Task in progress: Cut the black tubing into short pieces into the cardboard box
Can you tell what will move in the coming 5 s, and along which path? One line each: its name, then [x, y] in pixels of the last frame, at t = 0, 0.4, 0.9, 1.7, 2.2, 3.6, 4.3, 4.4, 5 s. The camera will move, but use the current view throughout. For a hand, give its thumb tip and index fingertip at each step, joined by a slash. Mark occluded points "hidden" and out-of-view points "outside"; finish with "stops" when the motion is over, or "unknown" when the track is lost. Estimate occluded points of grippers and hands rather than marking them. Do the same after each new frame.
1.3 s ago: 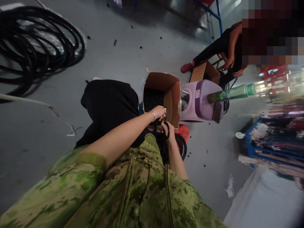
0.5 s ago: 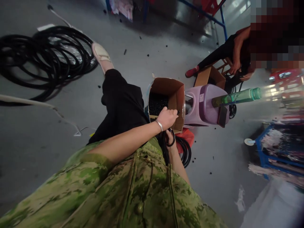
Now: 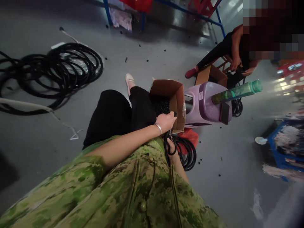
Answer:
black scissors: [171, 139] [171, 143] [172, 143] [166, 142] [170, 133] [169, 137] [159, 137] [159, 137] [160, 142]
long black corrugated tubing: [166, 137] [167, 135] [168, 137] [161, 136] hidden [155, 135] [152, 121] [152, 120] [150, 114]
left hand: [175, 118]/[171, 118] [172, 117]/[169, 119] [174, 118]/[171, 120] [166, 111]/[169, 114] unknown
right hand: [167, 139]/[165, 138] [168, 142]/[166, 138] [168, 142]/[166, 139] [162, 140]/[161, 137] [164, 134]/[166, 129] [163, 135]/[163, 132] [152, 138]/[154, 133] [152, 138]/[154, 133] [154, 143]/[155, 138]

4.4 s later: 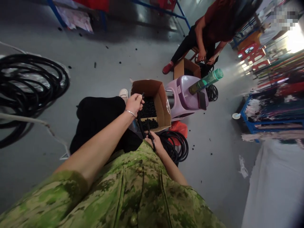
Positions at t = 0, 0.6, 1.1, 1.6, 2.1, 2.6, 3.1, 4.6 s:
black scissors: [151, 136] [153, 141] [150, 136] [160, 129] [159, 128] [156, 127] stops
long black corrugated tubing: [140, 122] [136, 117] [137, 128] [143, 130] [145, 131] stops
left hand: [142, 95]/[142, 98] [129, 84]/[133, 87] [144, 105]/[144, 107] [148, 114]/[150, 114] [150, 116]/[152, 115] [151, 118]/[152, 120] stops
right hand: [144, 139]/[145, 134] [148, 142]/[148, 138] [143, 137]/[144, 134] [154, 128]/[154, 123] [153, 128]/[154, 124] [151, 127]/[151, 123] [149, 125]/[149, 123] [149, 126]/[150, 125]

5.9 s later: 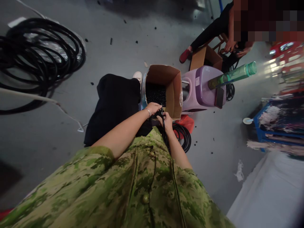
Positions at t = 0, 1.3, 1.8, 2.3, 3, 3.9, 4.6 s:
right hand: [157, 116]/[161, 115] [158, 119]/[161, 120] [162, 118]/[162, 122] [163, 115]/[164, 120] [158, 117]/[160, 124] [161, 120]/[161, 126] [164, 121]/[165, 125]

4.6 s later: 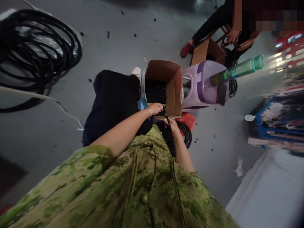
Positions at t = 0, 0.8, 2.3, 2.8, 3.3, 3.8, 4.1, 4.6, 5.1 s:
black scissors: [167, 118] [166, 119] [167, 118] [165, 118] [161, 119] [167, 119] stops
right hand: [164, 119]/[165, 123] [162, 119]/[163, 123] [163, 116]/[163, 122] [161, 117]/[162, 125] [156, 118]/[160, 125] [164, 120]/[164, 124] [164, 119]/[163, 122] [163, 119]/[165, 125] [161, 118]/[163, 125]

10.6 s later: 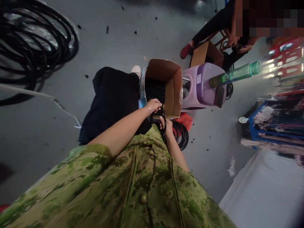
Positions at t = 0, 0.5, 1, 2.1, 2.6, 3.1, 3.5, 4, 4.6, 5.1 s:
black scissors: [163, 118] [163, 131] hidden [190, 142] [268, 176] [206, 158] [175, 149] [166, 123] [153, 123] [151, 121]
long black corrugated tubing: [152, 117] [157, 113] [158, 115] [174, 107] [210, 131] [198, 97] [159, 122] [151, 121] [149, 115] [149, 115]
left hand: [163, 105]/[160, 105] [161, 86]/[158, 89] [157, 78]/[158, 84] [156, 76]/[162, 81] [169, 99]/[169, 101] [157, 80]/[161, 84] [160, 79]/[165, 88] [161, 97]/[160, 102] [158, 90]/[159, 89] [157, 94]/[159, 92]
right hand: [160, 116]/[160, 123] [158, 133]/[159, 132] unknown

